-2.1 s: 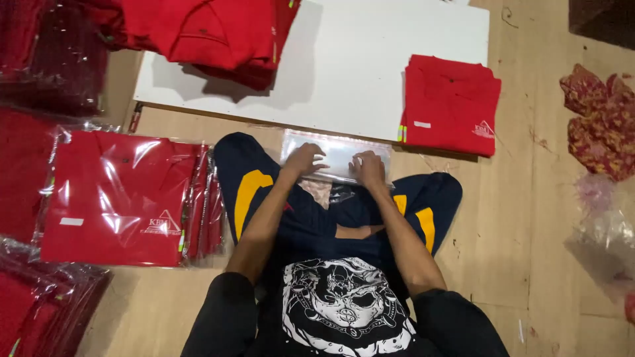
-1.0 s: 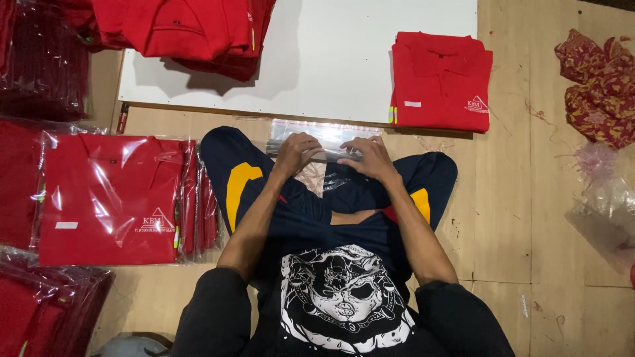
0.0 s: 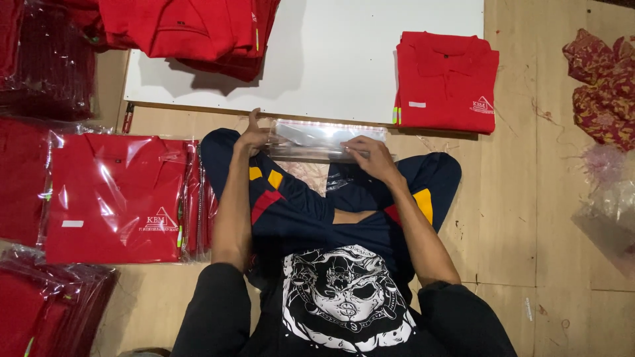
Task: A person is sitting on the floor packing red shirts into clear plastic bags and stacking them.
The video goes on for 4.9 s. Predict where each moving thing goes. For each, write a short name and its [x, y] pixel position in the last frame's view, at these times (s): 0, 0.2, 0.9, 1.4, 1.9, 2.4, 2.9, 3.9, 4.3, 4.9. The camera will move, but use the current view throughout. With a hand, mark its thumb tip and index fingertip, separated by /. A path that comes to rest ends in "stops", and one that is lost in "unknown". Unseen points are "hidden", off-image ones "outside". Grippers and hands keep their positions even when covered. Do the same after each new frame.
clear plastic bag: [326, 142] [324, 143] [349, 79] [348, 77] [341, 79] [336, 75] [341, 81] [348, 77] [347, 80] [360, 102]
left hand: [271, 139]/[261, 109] [280, 143]/[261, 110] [265, 36]/[290, 57] [295, 118]/[298, 115] [289, 123]/[294, 123] [292, 130]/[297, 120] [309, 138]/[318, 125] [345, 108]/[340, 99] [346, 118]/[345, 108] [379, 135]/[375, 122]
right hand: [348, 153]/[342, 148] [356, 130]/[351, 125] [360, 119]/[347, 121] [341, 136]/[359, 115] [346, 127]/[357, 114] [350, 129]/[348, 127] [342, 125]/[346, 136] [342, 129]/[356, 137] [341, 130]/[344, 119] [337, 121]/[339, 99]

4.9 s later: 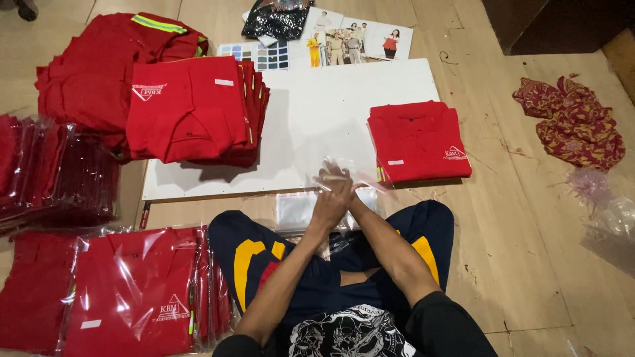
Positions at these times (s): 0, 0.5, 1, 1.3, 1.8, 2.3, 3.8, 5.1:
clear plastic bag: [335, 164] [347, 180] [355, 191] [348, 202] [340, 214] [347, 204] [334, 174] [324, 150]
left hand: [356, 187]/[349, 177] [370, 200]/[371, 190] [301, 161]/[293, 153] [303, 167]/[298, 167] [300, 166]/[302, 171] [300, 161]/[303, 166] [288, 139]/[288, 131] [310, 188]/[316, 167]
right hand: [321, 183]/[319, 165] [326, 176]/[323, 162] [313, 177]/[305, 161] [300, 200]/[296, 187] [292, 211]/[289, 203] [293, 215]/[292, 201] [317, 202]/[315, 182] [310, 193]/[305, 167]

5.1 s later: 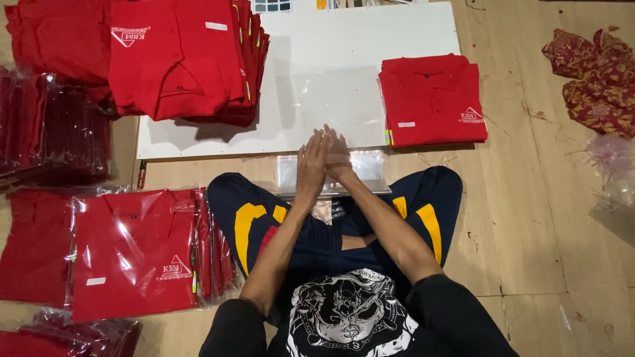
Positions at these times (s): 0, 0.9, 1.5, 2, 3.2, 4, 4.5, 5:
clear plastic bag: [337, 114] [330, 120] [327, 112] [330, 120] [318, 102] [309, 104] stops
folded red polo shirt: [433, 100] [433, 100] [433, 100] [433, 100] [433, 100] [433, 100] [417, 105] [409, 109]
left hand: [320, 155]/[328, 133] [322, 157]/[326, 138] [305, 152]/[313, 132] [316, 149]/[324, 131] [303, 157]/[314, 136] [293, 173]/[307, 142] [377, 123]/[375, 133] [370, 138]/[366, 133]
right hand: [319, 159]/[316, 131] [307, 151]/[304, 132] [338, 152]/[353, 137] [343, 131]/[360, 116] [349, 163]/[350, 159] [414, 135]/[412, 142] [386, 140]/[392, 147] [434, 144]/[448, 151]

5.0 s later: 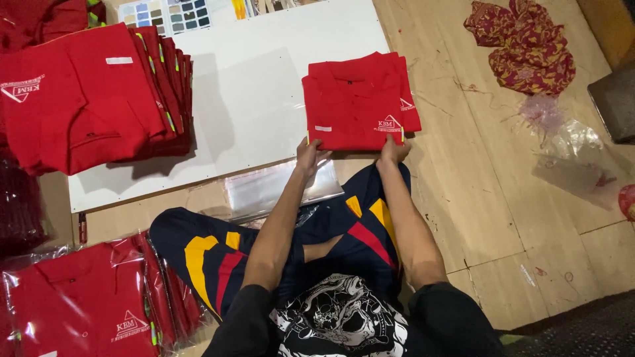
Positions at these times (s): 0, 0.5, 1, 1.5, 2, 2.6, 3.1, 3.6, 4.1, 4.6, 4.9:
folded red polo shirt: [353, 105] [351, 114] [353, 124] [355, 120] [325, 124] [300, 145] [297, 154] [294, 153] [287, 146] [264, 167] [276, 177]
left hand: [321, 140]/[317, 135] [317, 120]/[310, 127] [322, 128]/[316, 120] [325, 122]/[313, 101] [325, 142]/[311, 108] [279, 153]/[288, 134] [273, 188]/[282, 160] [270, 177]/[279, 160] [263, 160]/[267, 152] [256, 141]/[253, 136] [260, 142]/[244, 124]
right hand: [388, 131]/[403, 136] [380, 123]/[399, 126] [385, 124]/[398, 126] [386, 123]/[394, 109] [335, 128]/[331, 121] [300, 156]/[306, 151] [305, 162]/[303, 148] [308, 170]/[298, 147] [312, 160]/[296, 134] [309, 176]/[281, 156] [318, 180]/[289, 164]

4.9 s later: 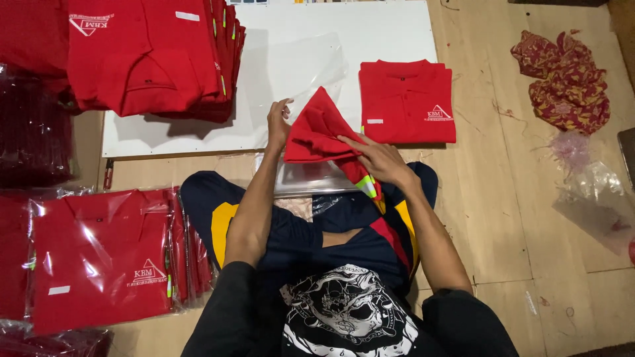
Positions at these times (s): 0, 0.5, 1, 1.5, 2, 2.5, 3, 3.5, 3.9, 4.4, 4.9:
clear plastic bag: [298, 84] [304, 86] [308, 85] [309, 87] [316, 92] [321, 91] [317, 92] [319, 95] [315, 99] [312, 105] [311, 93]
folded red polo shirt: [332, 141] [350, 128] [343, 130] [345, 142] [345, 142] [337, 136] [329, 126] [326, 123] [327, 129] [328, 124] [323, 117]
left hand: [302, 120]/[292, 99] [300, 108]/[303, 97] [306, 100]/[310, 95] [306, 102]/[310, 99] [329, 111]/[334, 104] [330, 126]/[340, 118] [333, 139]/[340, 131] [266, 144]/[268, 149] [313, 143]/[305, 147] [307, 158]/[309, 153] [339, 125]/[320, 100]
right hand: [361, 158]/[338, 137] [364, 145]/[352, 122] [356, 149]/[345, 127] [358, 152]/[348, 134] [349, 148]/[341, 128] [341, 137]/[338, 123] [328, 138]/[333, 119] [331, 132]/[326, 113] [331, 133]/[328, 115] [335, 129]/[334, 109] [324, 135]/[330, 108]

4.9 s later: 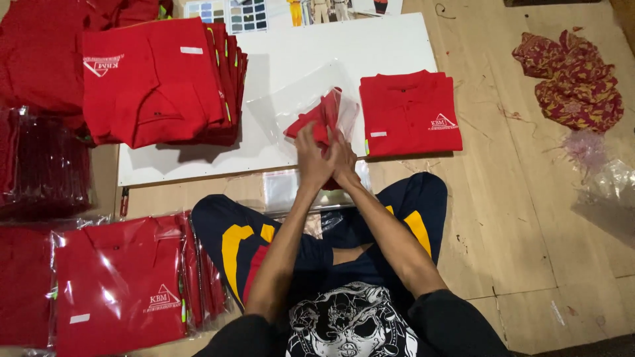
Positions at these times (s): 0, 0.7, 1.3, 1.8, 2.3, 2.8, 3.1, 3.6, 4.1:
clear plastic bag: [308, 114] [312, 111] [314, 113] [316, 112] [320, 117] [319, 116] [319, 119] [322, 126] [316, 124]
left hand: [337, 144]/[316, 122] [315, 131]/[321, 118] [352, 147]/[358, 140] [315, 169]/[312, 130] [329, 174]/[338, 157] [302, 155]/[307, 151] [302, 155]/[307, 150] [295, 160]/[292, 159] [298, 160]/[291, 157]
right hand: [325, 152]/[329, 126] [344, 144]/[342, 124] [337, 147]/[335, 134] [337, 139]/[332, 117] [334, 131]/[338, 115] [332, 140]/[338, 114] [323, 139]/[343, 117] [301, 152]/[306, 135] [305, 153]/[303, 139]

